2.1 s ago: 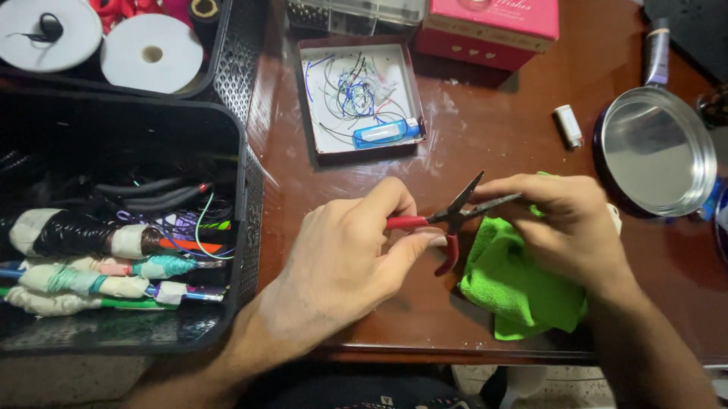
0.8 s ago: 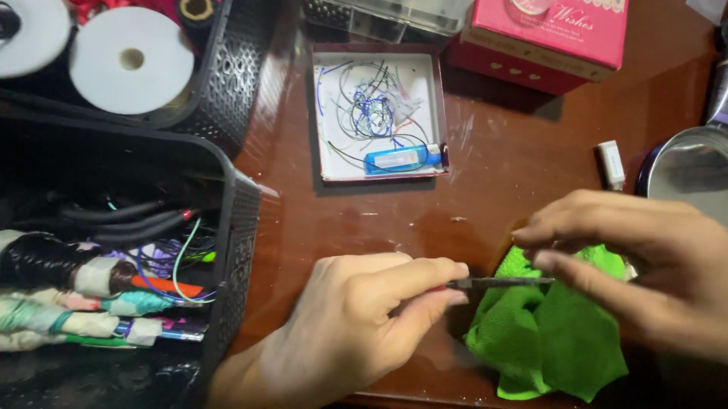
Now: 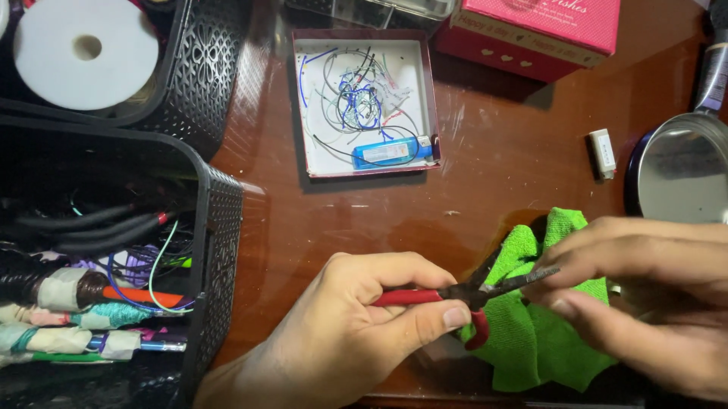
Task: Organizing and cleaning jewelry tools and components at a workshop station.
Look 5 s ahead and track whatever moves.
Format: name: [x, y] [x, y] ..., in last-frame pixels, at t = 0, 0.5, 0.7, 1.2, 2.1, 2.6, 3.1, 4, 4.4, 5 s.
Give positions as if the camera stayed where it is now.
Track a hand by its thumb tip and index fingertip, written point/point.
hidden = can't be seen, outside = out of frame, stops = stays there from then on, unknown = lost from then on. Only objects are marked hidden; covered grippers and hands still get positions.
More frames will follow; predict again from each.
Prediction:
red-handled needle-nose pliers: [462, 297] [466, 288] [464, 282] [478, 288] [477, 289] [476, 285] [475, 289] [471, 294] [465, 287] [471, 288]
left hand: [457, 321]/[466, 306] [460, 312]/[458, 292] [457, 307]/[455, 290] [464, 315]/[471, 315] [463, 317]/[476, 316] [467, 319]/[476, 321] [465, 316]/[473, 322] [454, 314]/[457, 304] [449, 318]/[440, 297] [460, 323]/[453, 280]
right hand: [564, 301]/[553, 279] [563, 273]/[555, 263] [557, 262]/[548, 257] [549, 265]/[538, 256] [530, 294]/[529, 289] [539, 292]/[531, 265] [523, 276]/[528, 253] [492, 124]/[500, 104] [481, 102]/[474, 65] [461, 129]/[481, 116]

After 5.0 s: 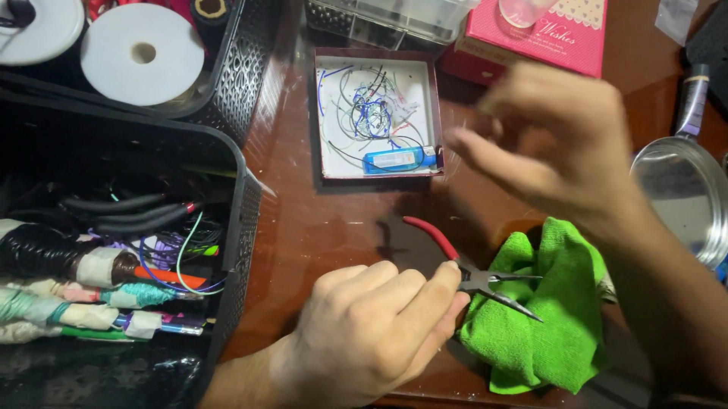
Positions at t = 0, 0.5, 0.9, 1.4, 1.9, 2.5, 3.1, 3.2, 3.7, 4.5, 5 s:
red-handled needle-nose pliers: [469, 277] [469, 279] [484, 289] [483, 294] [485, 304] [484, 309] [484, 313] [483, 312] [481, 312] [469, 307] [467, 307]
left hand: [459, 310]/[453, 270] [455, 310]/[454, 270] [445, 316]/[470, 281] [446, 306]/[471, 292] [455, 310]/[467, 303] [449, 313]/[468, 307] [455, 314]/[468, 314] [455, 315]/[466, 314] [451, 322]/[466, 317] [446, 318]/[453, 311] [449, 335]/[449, 310]
right hand: [460, 141]/[478, 131] [488, 150]/[490, 106] [541, 336]/[543, 297] [507, 340]/[535, 319] [517, 345]/[527, 329] [521, 356]/[526, 336] [523, 354]/[535, 343] [526, 356]/[539, 345] [521, 354]/[543, 347] [514, 328]/[543, 335] [564, 346]/[584, 368]

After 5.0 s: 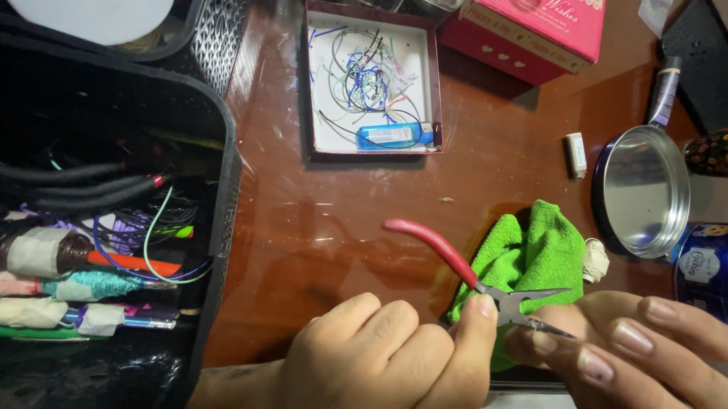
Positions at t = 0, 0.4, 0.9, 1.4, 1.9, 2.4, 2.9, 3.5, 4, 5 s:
red-handled needle-nose pliers: [494, 300] [484, 295] [483, 290] [483, 271] [490, 290] [484, 267] [488, 253] [471, 242] [474, 247] [452, 231]
left hand: [470, 329]/[475, 303] [458, 309]/[465, 300] [462, 313]/[461, 295] [474, 306]/[467, 269] [479, 302]/[484, 293] [453, 267]/[473, 268] [463, 267]/[478, 269] [447, 256]/[470, 263] [443, 254]/[470, 273] [441, 248]/[463, 263]
right hand: [557, 336]/[583, 360] [531, 327]/[548, 349] [530, 319]/[571, 331] [667, 225]/[673, 222] [423, 80]/[403, 53] [628, 170]/[601, 129] [530, 252]/[529, 224] [525, 225]/[548, 168] [556, 211]/[539, 178] [501, 214]/[518, 163]

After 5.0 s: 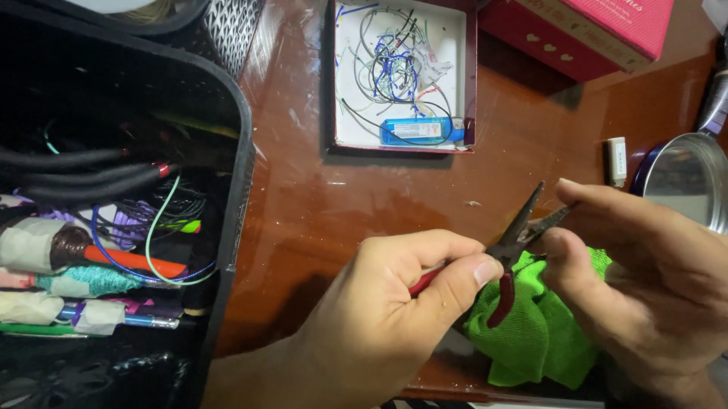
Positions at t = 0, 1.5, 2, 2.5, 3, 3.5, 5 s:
red-handled needle-nose pliers: [500, 254] [507, 255] [507, 262] [519, 269] [527, 272] [533, 277] [535, 288]
left hand: [490, 274]/[509, 288] [502, 292]/[494, 259] [499, 286]/[497, 270] [502, 285]/[517, 297] [494, 279]/[516, 306] [494, 282]/[517, 315] [512, 308]/[513, 311]
right hand: [550, 236]/[577, 182] [550, 239]/[607, 181] [556, 233]/[614, 171] [613, 229]/[616, 185] [624, 222]/[609, 201] [583, 263]/[562, 235] [643, 272]/[582, 280]

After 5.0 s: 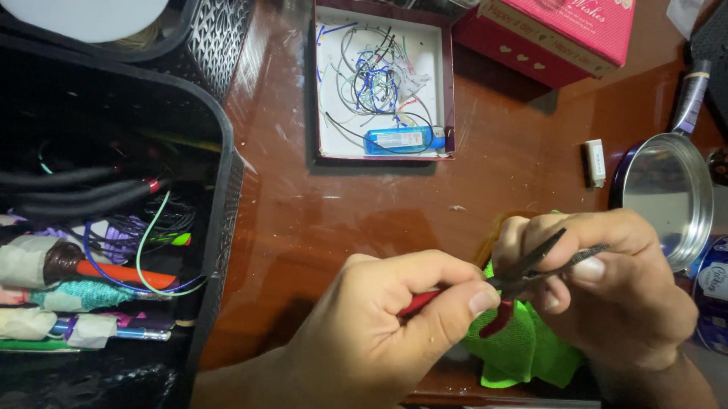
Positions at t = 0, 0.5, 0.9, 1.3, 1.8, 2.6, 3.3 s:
red-handled needle-nose pliers: [503, 283] [493, 277] [490, 276] [492, 274] [491, 268] [503, 280] [494, 271]
left hand: [481, 302]/[485, 306] [481, 294]/[486, 286] [480, 294]/[484, 287] [480, 293]/[484, 285] [468, 281]/[484, 289] [474, 293]/[490, 311] [473, 289]/[480, 296]
right hand: [598, 264]/[545, 274] [574, 259]/[541, 273] [585, 260]/[545, 272] [582, 262]/[552, 285] [568, 258]/[539, 246] [580, 256]/[574, 249] [564, 247]/[556, 240]

